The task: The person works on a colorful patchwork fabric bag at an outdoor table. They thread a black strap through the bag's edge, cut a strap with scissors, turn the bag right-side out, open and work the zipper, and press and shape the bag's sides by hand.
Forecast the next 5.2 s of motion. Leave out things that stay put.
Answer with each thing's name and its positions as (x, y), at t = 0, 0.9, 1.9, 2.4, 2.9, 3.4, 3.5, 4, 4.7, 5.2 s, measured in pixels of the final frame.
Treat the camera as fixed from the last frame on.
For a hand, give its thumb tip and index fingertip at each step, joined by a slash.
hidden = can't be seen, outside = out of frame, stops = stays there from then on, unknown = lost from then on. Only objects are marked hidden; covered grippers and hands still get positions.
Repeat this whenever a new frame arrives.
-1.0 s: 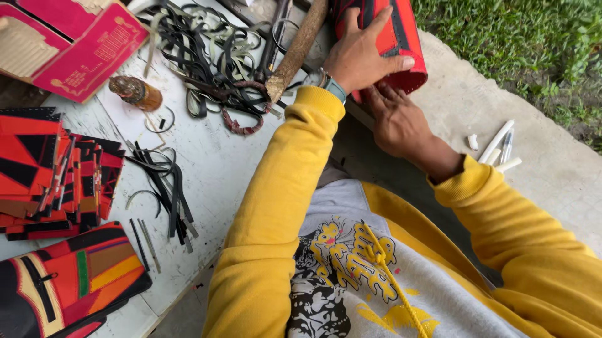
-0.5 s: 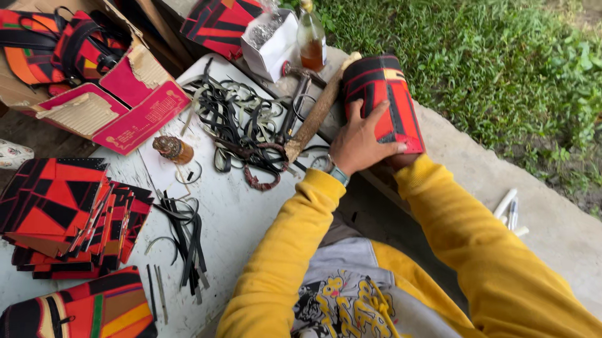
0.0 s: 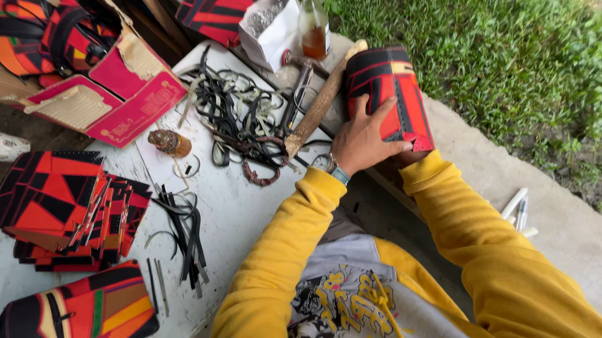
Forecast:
red and black patchwork bag: (388, 103) (390, 100) (389, 100) (388, 101) (384, 101) (378, 104) (381, 102) (380, 104) (379, 107) (382, 118)
thin curled ring strip: (308, 100) (308, 100) (308, 100) (308, 100) (308, 100) (308, 100) (308, 100) (310, 96) (270, 115) (351, 205)
left hand: (407, 148)/(390, 95) (416, 140)/(398, 91) (407, 141)/(392, 93) (407, 149)/(390, 99) (394, 152)/(377, 100) (370, 161)/(354, 137) (357, 166)/(347, 148) (308, 94)/(298, 91) (286, 111)/(293, 109) (369, 192)/(371, 183)
right hand: (411, 91)/(383, 69) (390, 159)/(383, 144) (366, 153)/(364, 124) (409, 89)/(383, 66) (405, 93)/(381, 71) (364, 114)/(370, 83) (358, 123)/(361, 96) (372, 161)/(375, 147) (384, 172)/(382, 170) (385, 212)/(377, 208)

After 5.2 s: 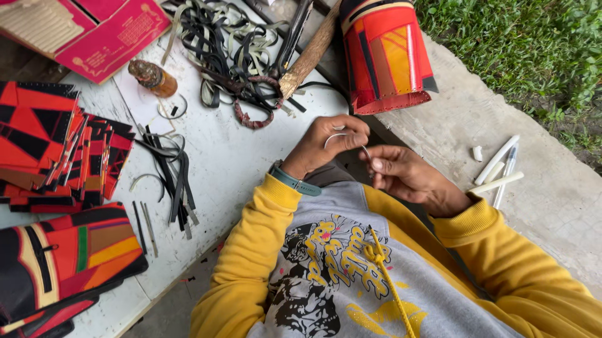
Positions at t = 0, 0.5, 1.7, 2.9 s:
red and black patchwork bag: (386, 52) (392, 53) (404, 61) (400, 61)
thin curled ring strip: (346, 147) (391, 140) hidden hidden
left hand: (366, 134)/(367, 126) (365, 71)/(354, 41) (366, 104)/(365, 93) (366, 102)/(364, 91)
right hand: (378, 159)/(370, 156) (397, 169)/(397, 161) (393, 91)/(393, 81) (378, 96)/(378, 83)

